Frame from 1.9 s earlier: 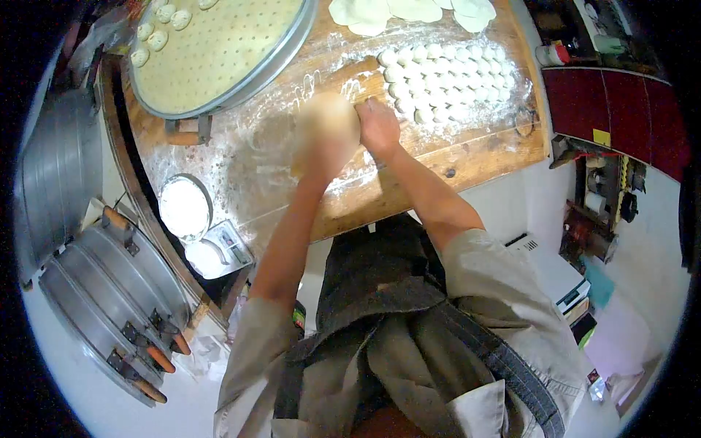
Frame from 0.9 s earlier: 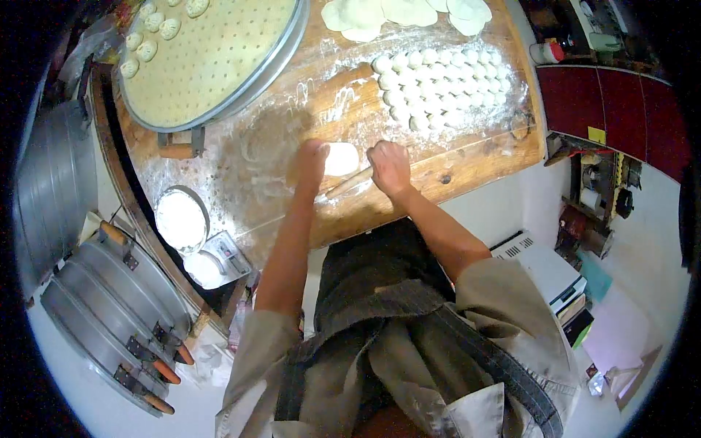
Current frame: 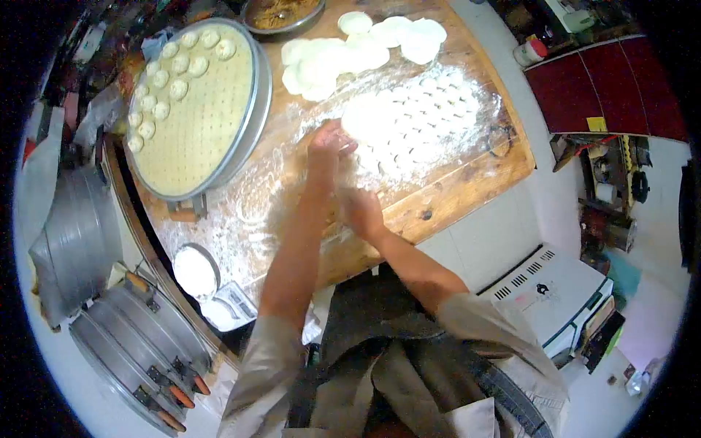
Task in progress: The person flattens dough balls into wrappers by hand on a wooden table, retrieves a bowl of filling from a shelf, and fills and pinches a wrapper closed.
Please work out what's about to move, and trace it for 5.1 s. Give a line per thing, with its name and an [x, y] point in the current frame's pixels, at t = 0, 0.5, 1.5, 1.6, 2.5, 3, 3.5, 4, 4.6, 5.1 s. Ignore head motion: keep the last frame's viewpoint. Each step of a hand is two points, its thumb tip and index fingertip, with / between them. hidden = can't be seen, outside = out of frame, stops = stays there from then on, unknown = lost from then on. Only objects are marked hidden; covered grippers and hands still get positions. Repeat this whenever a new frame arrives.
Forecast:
wooden rolling pin: hidden hidden hidden [328, 198] [331, 225] [332, 232] [323, 219] hidden hidden [346, 210]
white dough piece: [361, 116] [406, 39] [406, 39] [406, 39] hidden hidden hidden hidden hidden hidden
white dough piece: [338, 122] [338, 123] [324, 200] [318, 201] [309, 213] [302, 225] [292, 220] [411, 61] [411, 61] hidden
white dough piece: hidden hidden hidden hidden [365, 161] [365, 161] [365, 161] [346, 175] [324, 192] [324, 197]
left hand: [343, 140]/[344, 132] [339, 135]/[334, 117] [336, 205]/[332, 195] [332, 204]/[329, 194] [316, 202]/[315, 195] [305, 210]/[301, 203] [298, 219]/[294, 212] [365, 164]/[361, 147] [330, 199]/[319, 183] [326, 198]/[318, 178]
right hand: [348, 206]/[345, 199] [346, 210]/[343, 201] [336, 183]/[335, 178] [336, 187]/[337, 183] [334, 195]/[336, 194] [342, 206]/[342, 204] [332, 190]/[333, 190] [348, 213]/[347, 205] [344, 219]/[338, 202] [349, 215]/[347, 209]

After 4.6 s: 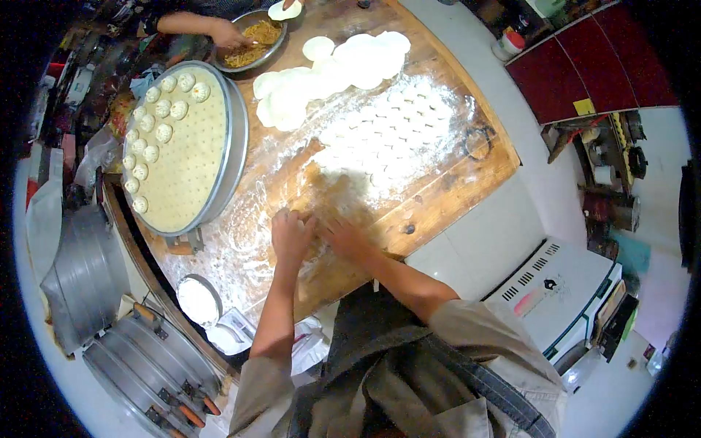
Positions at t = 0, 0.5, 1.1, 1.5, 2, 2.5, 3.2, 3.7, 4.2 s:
wooden rolling pin: hidden [328, 233] [301, 230] [306, 238] [296, 230] [293, 233] hidden hidden hidden
white dough piece: [306, 219] [309, 222] [302, 242] [300, 232] [299, 235] [295, 237] [311, 191] [365, 69] [365, 69]
white dough piece: hidden hidden [330, 172] [330, 172] [330, 172] [330, 172] [322, 176] [317, 179] [299, 222]
left hand: [312, 225]/[300, 211] [309, 223]/[300, 206] [298, 247]/[295, 239] [293, 241]/[292, 234] [286, 232]/[284, 226] [276, 230]/[276, 223] [298, 191]/[297, 180] [326, 184]/[315, 167] [313, 223]/[300, 208]
right hand: [328, 242]/[321, 227] [331, 238]/[329, 233] [308, 215]/[305, 213] [304, 215]/[303, 211] [291, 205]/[290, 203] [294, 208]/[293, 206] [317, 237]/[316, 236] [317, 240]/[312, 225] [335, 233]/[333, 229]

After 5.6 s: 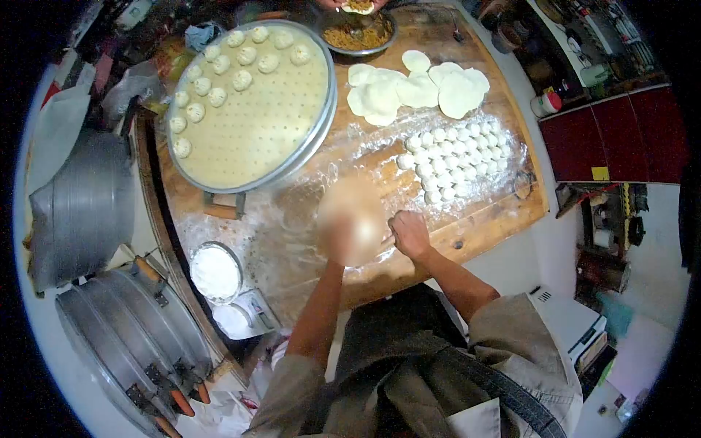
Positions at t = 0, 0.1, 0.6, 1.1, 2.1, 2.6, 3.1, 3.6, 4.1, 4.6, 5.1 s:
wooden rolling pin: [386, 243] [384, 239] [374, 217] [367, 219] hidden hidden [386, 214] [368, 218] [369, 222] [367, 239] [365, 244]
white dough piece: [364, 228] [372, 228] [367, 217] [362, 223] [459, 96] [459, 96] [459, 96] hidden hidden hidden hidden
white dough piece: [406, 161] [406, 161] [406, 161] [406, 161] hidden hidden [376, 222] [362, 227] [364, 219] [355, 226] [342, 232]
left hand: [356, 226]/[359, 219] [363, 226]/[365, 218] [365, 215]/[364, 209] [353, 214]/[352, 208] [412, 171]/[414, 151] [385, 198]/[381, 171] [377, 226]/[373, 215] [359, 230]/[359, 224] [361, 215]/[363, 209] [347, 218]/[345, 210] [330, 226]/[328, 221]
right hand: [390, 222]/[390, 220] [386, 211]/[386, 209] [379, 195]/[378, 191] [376, 193]/[376, 192] [390, 227]/[387, 215] [387, 232]/[385, 219] [388, 205]/[391, 201] [378, 199]/[377, 197] [372, 204]/[372, 201] [375, 211]/[375, 210] [379, 214]/[380, 216]

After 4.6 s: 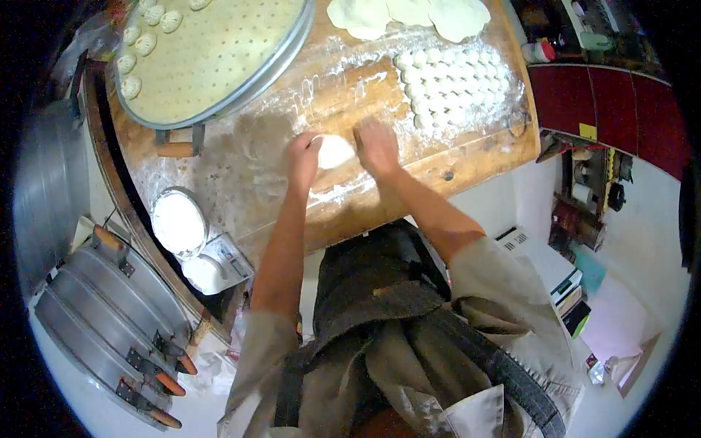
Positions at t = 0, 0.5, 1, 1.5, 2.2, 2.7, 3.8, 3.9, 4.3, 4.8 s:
wooden rolling pin: [348, 166] [346, 172] [362, 164] [383, 139] [423, 132] [472, 110] [380, 165] [370, 150] [369, 161] [364, 139]
white dough piece: [333, 151] [319, 159] [385, 88] [467, 21] [467, 21] [467, 21] hidden hidden hidden hidden
white dough piece: hidden hidden hidden hidden [433, 128] [432, 120] [372, 153] [364, 145] [355, 154] [357, 135]
left hand: [324, 143]/[322, 134] [304, 153]/[302, 147] [386, 87]/[383, 80] [276, 202]/[248, 201] [313, 181]/[288, 182] [431, 134]/[427, 111] [369, 148]/[367, 137] [365, 149]/[365, 138] [351, 155]/[352, 141] [356, 139]/[357, 133]
right hand: [358, 134]/[358, 133] [362, 138]/[363, 139] [371, 153]/[370, 151] [386, 173]/[379, 163] [441, 145]/[444, 140] [480, 133]/[483, 131] [384, 136]/[385, 134] [373, 119]/[373, 115] [376, 132]/[376, 130] [368, 113]/[368, 113]

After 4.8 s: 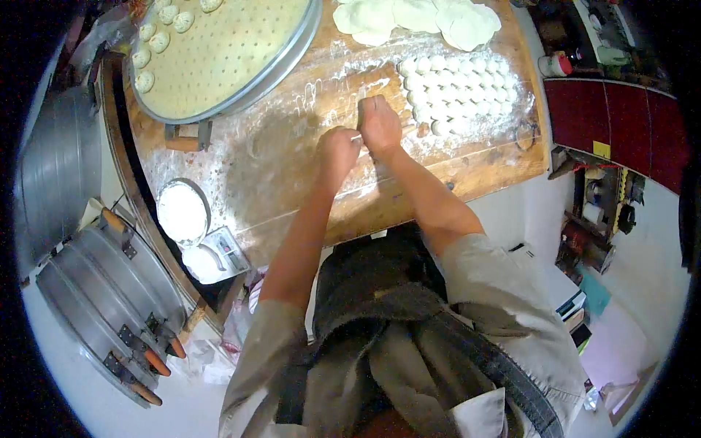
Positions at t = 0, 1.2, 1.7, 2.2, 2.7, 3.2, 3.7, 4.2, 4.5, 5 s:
wooden rolling pin: [363, 145] [354, 151] hidden hidden hidden [373, 146] [366, 178] [364, 165] [365, 167] [362, 172]
white dough piece: [357, 140] [340, 148] [433, 39] stops
white dough piece: hidden hidden hidden [377, 133] [372, 137] [367, 142] [351, 155] [350, 154] [346, 149] [334, 156]
left hand: [355, 144]/[357, 138] [331, 153]/[328, 144] [424, 118]/[418, 99] [387, 138]/[381, 119] [380, 122]/[380, 94] [369, 145]/[369, 135] [344, 149]/[343, 146] [341, 148]/[339, 143] [338, 139]/[337, 134] [321, 150]/[320, 144]
right hand: [368, 119]/[368, 118] [371, 121]/[371, 122] [381, 156]/[381, 153] [379, 157]/[377, 143] [384, 166]/[383, 157] [381, 130]/[383, 128] [382, 149]/[382, 147] [376, 135]/[375, 132] stops

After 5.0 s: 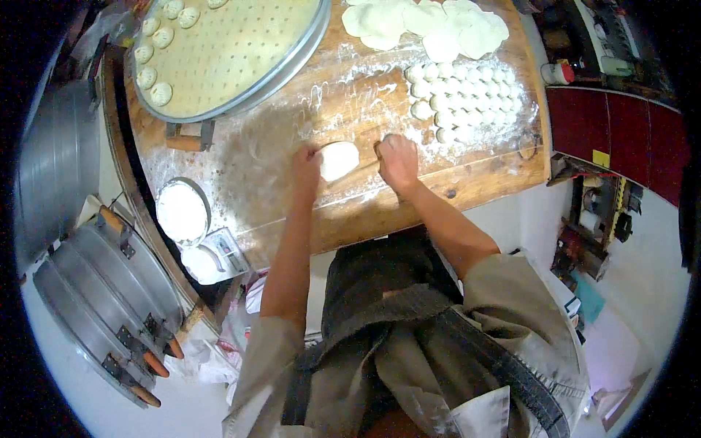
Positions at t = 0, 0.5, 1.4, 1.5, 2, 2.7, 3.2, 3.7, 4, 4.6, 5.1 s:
wooden rolling pin: [366, 177] hidden hidden hidden [390, 170] [377, 150] [369, 155] [378, 172] [382, 174] [391, 176] [398, 179]
white dough piece: [337, 160] [365, 55] stops
white dough piece: [422, 109] [422, 109] [395, 141] [392, 145] [378, 161] [371, 148] [363, 156] [350, 150] [344, 53] stops
left hand: [325, 154]/[324, 147] [375, 106]/[365, 101] [394, 125]/[389, 99] [387, 127]/[382, 104] [375, 157]/[372, 150] [368, 150]/[368, 143] [358, 144]/[356, 139] [346, 138]/[343, 129] [391, 102]/[382, 85] [387, 148]/[376, 130] [385, 137]/[378, 125]
right hand: [381, 143]/[380, 141] [383, 160]/[381, 155] [404, 165]/[401, 160] [405, 163]/[402, 161] [390, 145]/[389, 141] [383, 121]/[382, 120] [384, 126]/[384, 124] [391, 146]/[391, 145] [393, 152]/[391, 148] [403, 163]/[398, 154] [403, 162]/[404, 158]

